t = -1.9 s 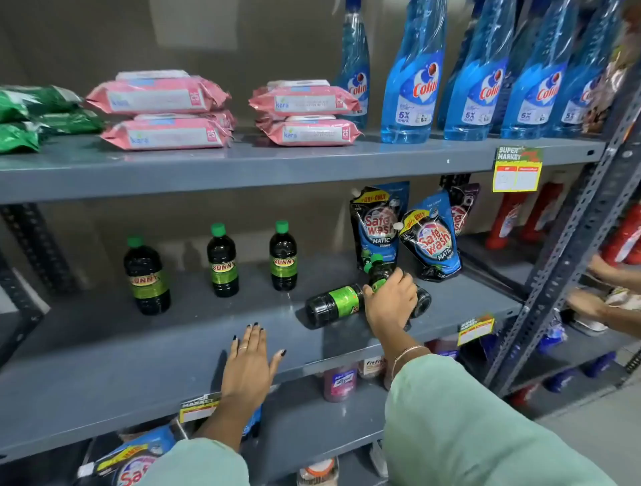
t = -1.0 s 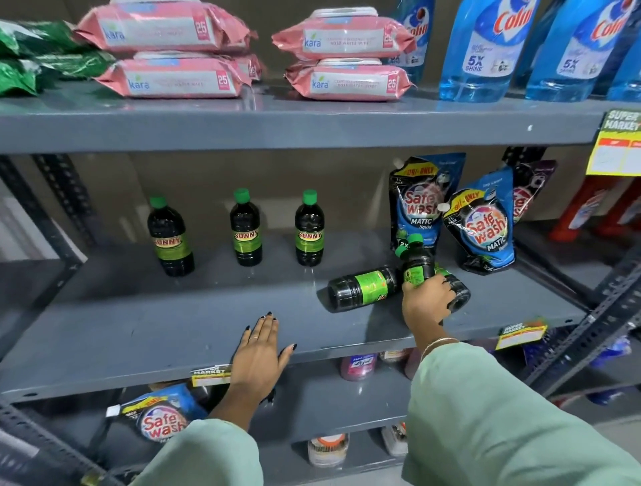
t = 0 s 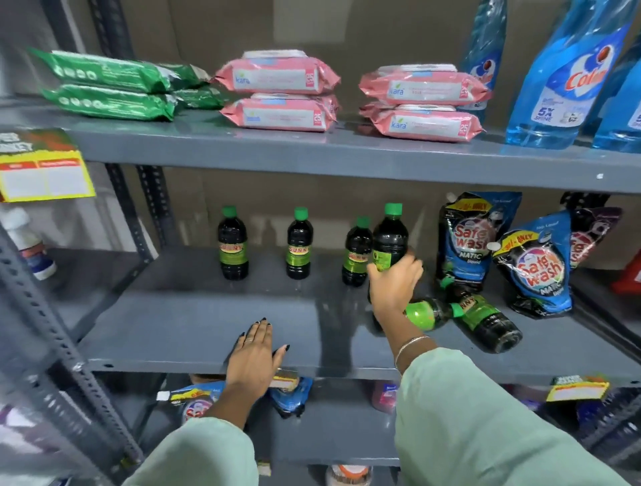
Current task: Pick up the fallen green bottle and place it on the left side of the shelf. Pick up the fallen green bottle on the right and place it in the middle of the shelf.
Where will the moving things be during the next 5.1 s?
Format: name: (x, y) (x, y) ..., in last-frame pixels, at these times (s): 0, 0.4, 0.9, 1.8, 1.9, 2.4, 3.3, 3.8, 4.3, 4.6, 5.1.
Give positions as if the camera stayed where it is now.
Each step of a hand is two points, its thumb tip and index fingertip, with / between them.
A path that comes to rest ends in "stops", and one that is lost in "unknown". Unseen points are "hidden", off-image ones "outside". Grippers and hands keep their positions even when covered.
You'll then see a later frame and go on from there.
dark bottle with green cap and label: (389, 248) (268, 258) (222, 265) (223, 268) (223, 268) (221, 272) stops
left hand: (279, 340)/(263, 315) (186, 332)/(177, 309) (153, 330)/(165, 308) (156, 329)/(164, 312) (155, 329)/(163, 310) (156, 332)/(164, 309) (147, 332)/(163, 309) (157, 333)/(164, 309) (184, 337)/(189, 331) (221, 337)/(218, 343) (230, 334)/(229, 340)
right hand: (367, 265)/(396, 259) (248, 271)/(279, 263) (208, 279)/(237, 269) (205, 289)/(237, 276) (206, 292)/(236, 278) (202, 293)/(240, 282) (207, 298)/(235, 283) (204, 295)/(235, 281) (237, 297)/(280, 288) (341, 286)/(377, 300) (404, 299)/(413, 317)

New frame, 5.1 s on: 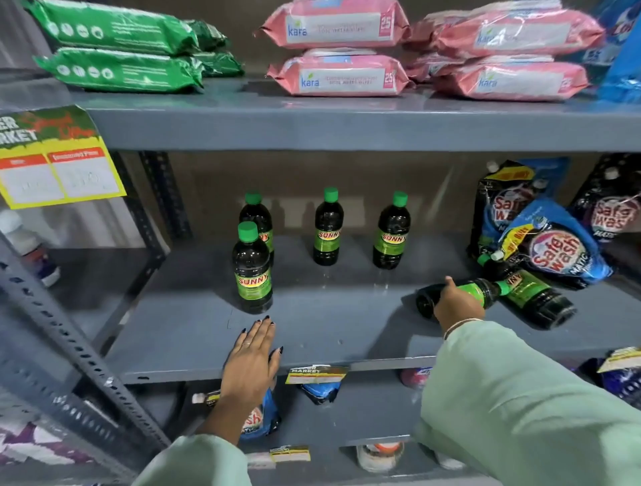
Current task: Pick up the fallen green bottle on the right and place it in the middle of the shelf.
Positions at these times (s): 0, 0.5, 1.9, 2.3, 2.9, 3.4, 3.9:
dark bottle with green cap and label: (462, 296) (456, 281) (340, 271) (338, 270) (335, 270) stops
left hand: (274, 334)/(267, 338) (274, 338)/(266, 333) (261, 336)/(256, 337) (260, 340)/(252, 338) (246, 339)/(238, 337) (246, 339)/(239, 337) (293, 347)/(285, 336)
right hand: (452, 281)/(459, 298) (438, 274)/(463, 297) (321, 296)/(349, 280) (318, 292)/(350, 279) (316, 295)/(343, 278) (318, 296)/(346, 279) (364, 282)/(404, 273)

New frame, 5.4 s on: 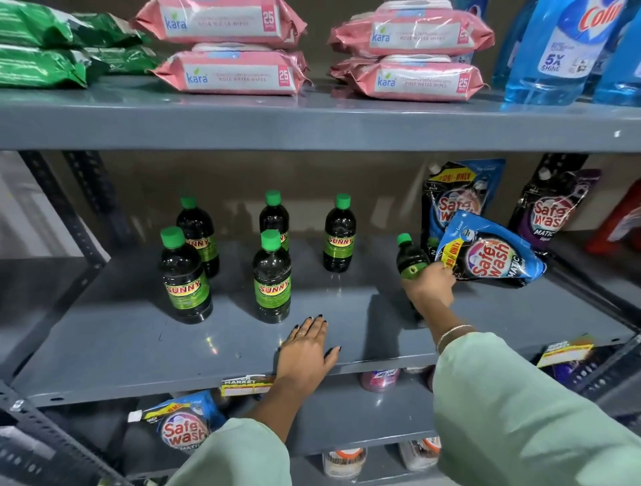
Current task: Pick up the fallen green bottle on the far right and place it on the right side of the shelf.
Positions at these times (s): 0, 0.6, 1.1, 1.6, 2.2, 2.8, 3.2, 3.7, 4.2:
dark bottle with green cap and label: (416, 272) (337, 267) (335, 271) (333, 272) (337, 272) (343, 272) stops
left hand: (336, 339)/(324, 310) (244, 356)/(236, 346) (203, 346)/(198, 350) (204, 350)/(198, 348) (207, 359)/(200, 346) (208, 358)/(201, 345) (205, 348)/(199, 346) (205, 348)/(199, 345) (207, 354)/(200, 345)
right hand: (403, 280)/(436, 271) (328, 280)/(356, 271) (325, 289)/(354, 274) (321, 292)/(348, 278) (321, 292)/(355, 279) (329, 299)/(358, 291) (330, 297)/(360, 291) (326, 295)/(365, 284) (324, 292)/(358, 282)

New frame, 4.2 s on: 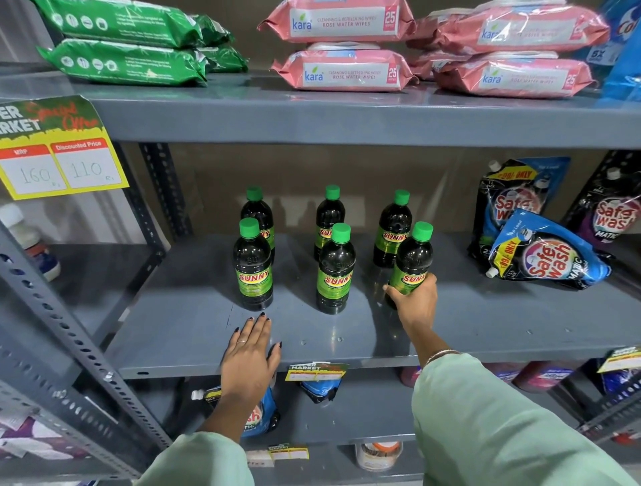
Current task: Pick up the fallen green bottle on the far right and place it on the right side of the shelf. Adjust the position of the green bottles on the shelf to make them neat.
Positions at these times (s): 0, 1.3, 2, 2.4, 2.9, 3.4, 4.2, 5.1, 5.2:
dark bottle with green cap and label: (253, 267) (253, 267) (253, 267) (253, 267) (253, 267) (253, 267) (250, 291) stops
dark bottle with green cap and label: (335, 271) (335, 271) (336, 268) (338, 282) (341, 297) stops
dark bottle with green cap and label: (411, 266) (432, 294) stops
left hand: (276, 340)/(264, 331) (276, 344)/(264, 326) (211, 347)/(200, 329) (211, 349)/(201, 331) (214, 348)/(201, 328) (192, 343)/(179, 319) (188, 347)/(181, 334) (200, 325)/(184, 299) (220, 318)/(198, 282)
right hand: (383, 286)/(416, 278) (393, 309)/(444, 318) (310, 286)/(352, 266) (318, 296)/(346, 282) (309, 319)/(360, 309) (232, 301)/(273, 279) (225, 314)/(253, 296) (225, 338)/(264, 304) (226, 344)/(259, 309)

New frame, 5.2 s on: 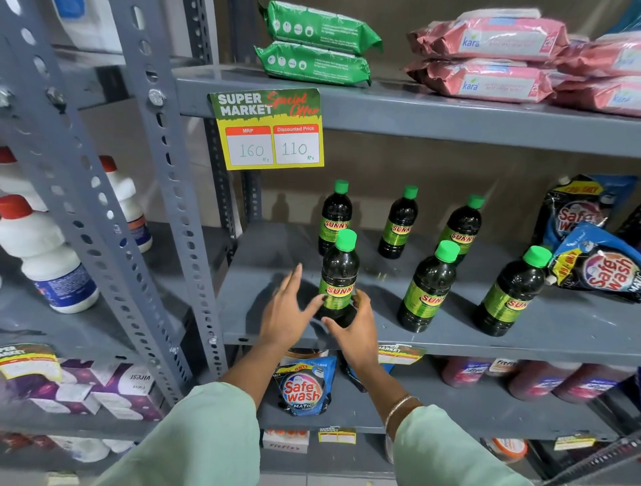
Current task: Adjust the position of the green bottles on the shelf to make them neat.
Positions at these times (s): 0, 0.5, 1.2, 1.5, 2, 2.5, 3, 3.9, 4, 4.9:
left hand: (323, 294)/(300, 261) (340, 286)/(323, 261) (347, 285)/(326, 261) (348, 286)/(321, 258) (365, 268)/(330, 251) (447, 293)/(428, 270) (447, 292)/(429, 270) (530, 298)/(505, 271) (531, 296)/(508, 273) (522, 298)/(504, 272)
right hand: (322, 319)/(348, 292) (316, 314)/(333, 291) (323, 312)/(338, 290) (330, 316)/(351, 292) (400, 321)/(416, 322) (418, 318)/(432, 297) (418, 318)/(434, 295) (492, 327)/(507, 308) (491, 325)/(507, 307) (483, 322)/(502, 303)

